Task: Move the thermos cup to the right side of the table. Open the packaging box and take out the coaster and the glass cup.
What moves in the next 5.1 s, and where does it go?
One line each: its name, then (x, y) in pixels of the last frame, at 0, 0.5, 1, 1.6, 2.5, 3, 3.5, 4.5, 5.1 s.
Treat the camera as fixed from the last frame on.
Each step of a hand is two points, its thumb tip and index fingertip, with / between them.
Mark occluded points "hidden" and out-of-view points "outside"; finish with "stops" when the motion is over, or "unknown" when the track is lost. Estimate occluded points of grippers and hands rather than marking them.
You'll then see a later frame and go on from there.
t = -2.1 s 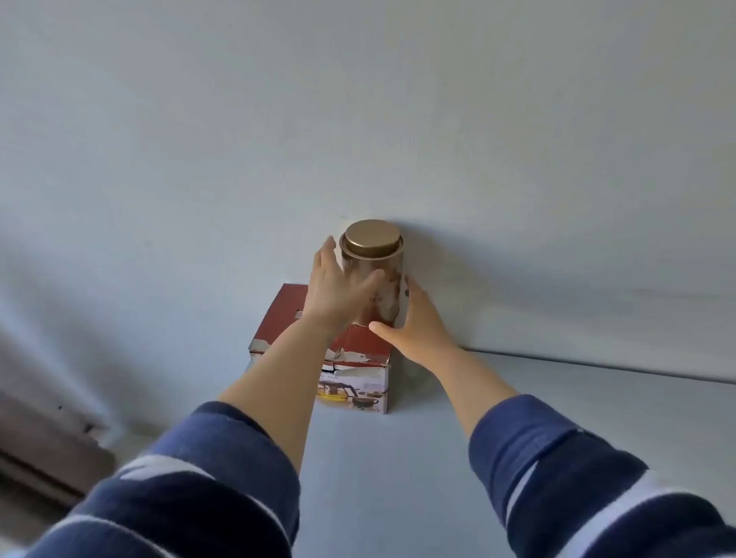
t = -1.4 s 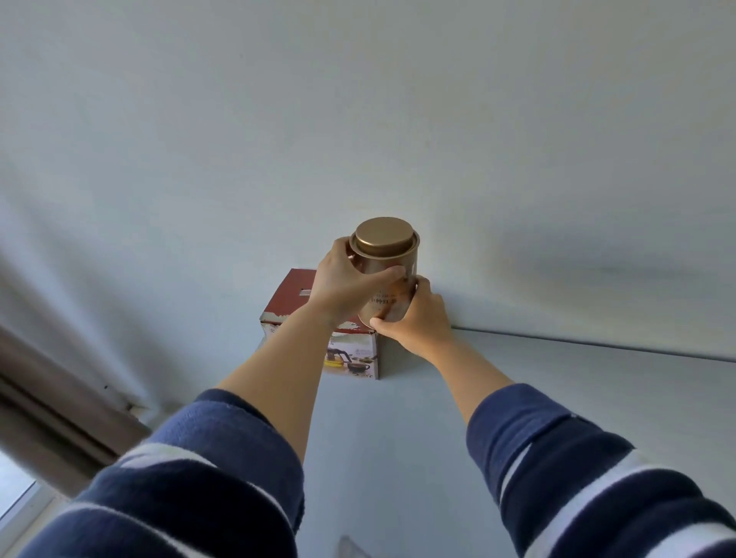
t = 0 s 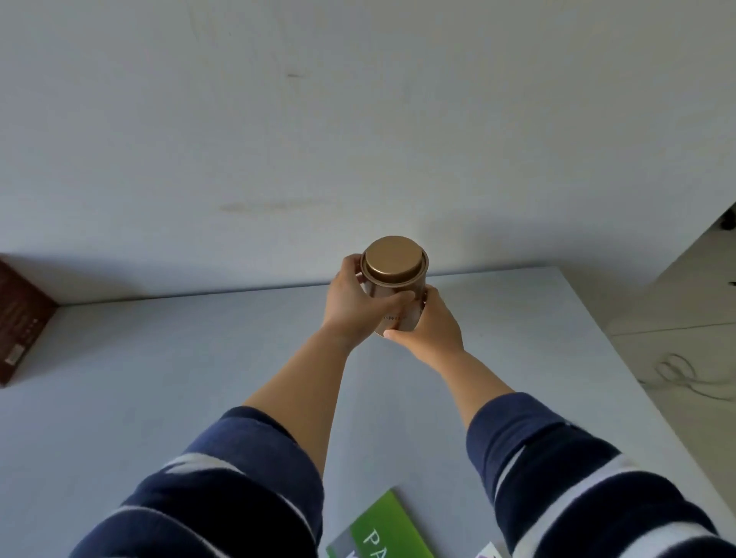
bronze thermos cup: (394, 283) (404, 259) (407, 269) stops
red cardboard packaging box: (21, 320) (21, 320) (21, 320) (21, 320) (21, 320) (27, 316) (6, 336) (27, 334) outside
left hand: (413, 295)/(374, 259) (422, 271)/(387, 240) (387, 282)/(358, 251) outside outside outside outside outside outside
right hand: (382, 330)/(412, 291) (390, 304)/(419, 276) (402, 338)/(436, 289) (28, 512)/(61, 435) outside outside outside outside outside

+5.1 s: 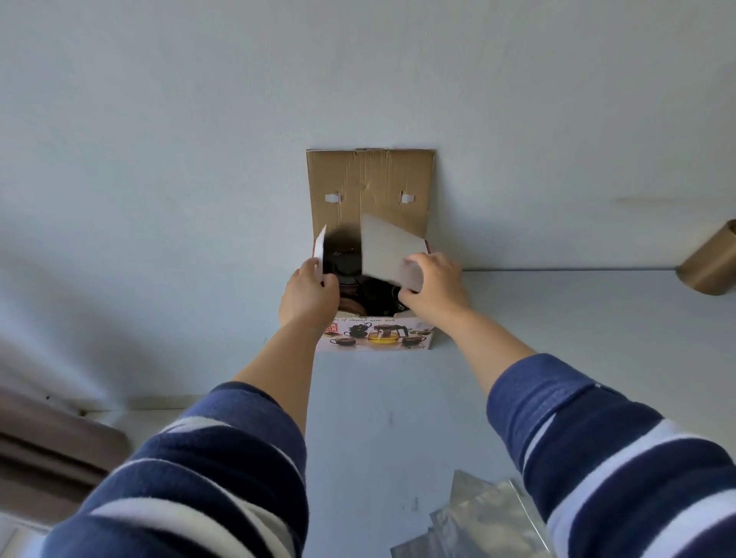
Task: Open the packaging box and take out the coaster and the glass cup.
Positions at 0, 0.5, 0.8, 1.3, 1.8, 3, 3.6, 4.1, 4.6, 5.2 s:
red cardboard packaging box: (373, 288) (374, 289) (373, 287) (375, 291) (376, 290) (355, 288) (355, 288) (355, 288) (355, 288) (372, 282)
round wooden coasters: hidden (403, 263) (403, 263) (397, 262) (400, 249) (633, 300) (611, 275) (620, 278) stops
left hand: (322, 274)/(313, 256) (309, 295)/(296, 281) (331, 295)/(304, 286) (340, 295)/(303, 283) (341, 293)/(310, 292) (585, 362)/(554, 338) (580, 363)/(553, 340) (584, 361)/(554, 339) (423, 268)/(432, 268) (307, 310)/(317, 296)
right hand: (403, 286)/(407, 257) (446, 301)/(461, 307) (444, 307)/(443, 315) (384, 276)/(407, 247) (387, 267)/(402, 236) (624, 315)/(633, 288) (597, 288)/(612, 267) (599, 332)/(595, 313) (488, 288)/(473, 279) (349, 300)/(332, 294)

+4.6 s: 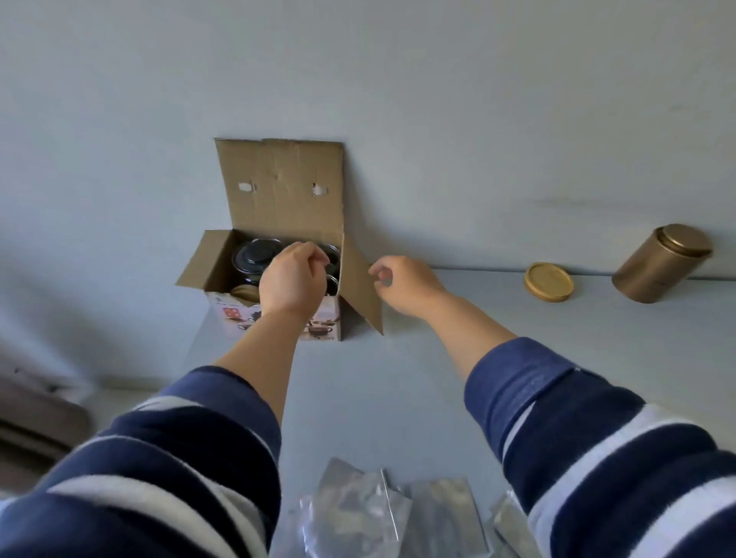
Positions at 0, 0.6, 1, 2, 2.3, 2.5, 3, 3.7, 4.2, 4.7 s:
red cardboard packaging box: (282, 276) (296, 273) (296, 273) (282, 272) stops
round wooden coasters: (245, 293) (245, 293) (266, 279) (327, 236) (442, 281) (483, 297) (486, 282) stops
left hand: (309, 259)/(323, 259) (207, 295)/(225, 283) (206, 296)/(225, 281) (294, 241)/(301, 229) (411, 252)/(432, 244) (451, 274)/(473, 257) (437, 341)/(425, 323) (433, 341)/(427, 324) (420, 326)/(424, 311) (284, 278)/(273, 249)
right hand: (379, 282)/(371, 273) (252, 288)/(239, 282) (250, 282)/(249, 286) (342, 245)/(346, 233) (433, 255)/(428, 273) (463, 290)/(469, 297) (468, 298)/(485, 281) (461, 287)/(471, 274) (455, 299)/(463, 284) (346, 275)/(346, 260)

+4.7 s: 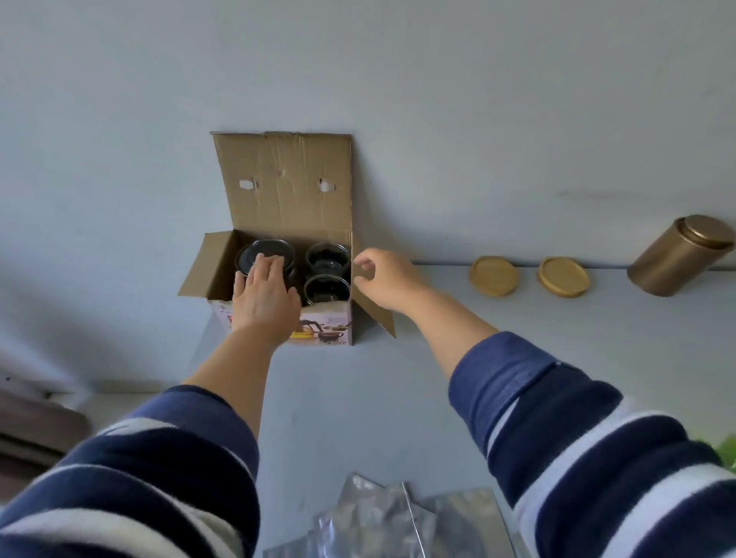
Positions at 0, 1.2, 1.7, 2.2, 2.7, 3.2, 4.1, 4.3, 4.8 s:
glass cup with black handle: (327, 290) (324, 263) (436, 284) (534, 346) (537, 354) stops
glass cup with black handle: hidden hidden hidden (337, 297) (337, 297) hidden hidden hidden (318, 272)
left hand: (291, 283)/(278, 251) (278, 299)/(252, 264) (349, 279)/(339, 243) (466, 395)/(434, 347) (465, 396)/(433, 347) (378, 295)/(385, 263) (277, 294)/(255, 257) stops
right hand: (357, 278)/(356, 261) (303, 281)/(342, 234) (416, 290)/(454, 262) (513, 357)/(548, 335) (511, 366)/(555, 340) (454, 309)/(455, 282) (323, 299)/(323, 303) (330, 298)/(329, 299) (296, 295)/(333, 251)

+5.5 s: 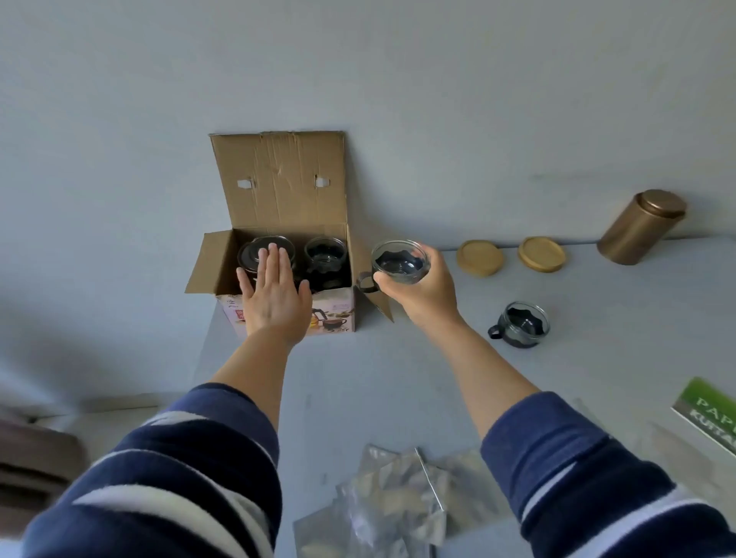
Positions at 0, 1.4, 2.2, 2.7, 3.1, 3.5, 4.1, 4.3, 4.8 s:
glass cup with black handle: (399, 266) (545, 373) stops
glass cup with black handle: (325, 254) (325, 254) (325, 254) (325, 254) (324, 254) (323, 253) (317, 246) (320, 243) (381, 244)
left hand: (302, 277)/(277, 246) (460, 400)/(425, 356) (254, 277)/(249, 249) (255, 281)/(247, 251) (256, 280)/(247, 249) (254, 281)/(246, 249) (255, 280)/(245, 247) (255, 280)/(246, 247) (264, 272)/(256, 237)
right hand: (377, 273)/(406, 245) (544, 371)/(580, 339) (324, 273)/(319, 263) unknown

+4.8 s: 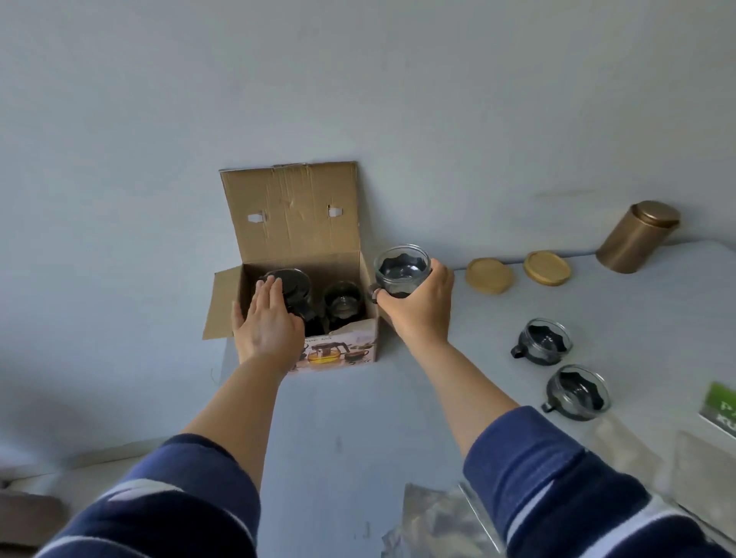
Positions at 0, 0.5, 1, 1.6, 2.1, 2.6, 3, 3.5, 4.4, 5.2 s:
glass cup with black handle: (403, 272) (594, 309) (611, 339) (597, 332) stops
glass cup with black handle: (343, 303) (343, 303) (343, 303) (343, 303) (343, 303) (343, 303) (343, 303) (340, 294) (335, 279) (407, 283)
left hand: (285, 308)/(272, 273) (481, 366)/(457, 327) (506, 397)/(474, 363) (507, 396)/(476, 364) (507, 404)/(476, 362) (334, 325)/(334, 303) (276, 315)/(258, 284) (273, 317)/(256, 289) stops
right hand: (379, 290)/(425, 260) (569, 318)/(617, 309) (591, 344)/(628, 340) (579, 338)/(621, 332) (643, 364)/(626, 336) (378, 365)/(377, 347) (337, 302)/(326, 283) (340, 308)/(347, 277) (344, 300)/(338, 251) (386, 299)/(421, 263)

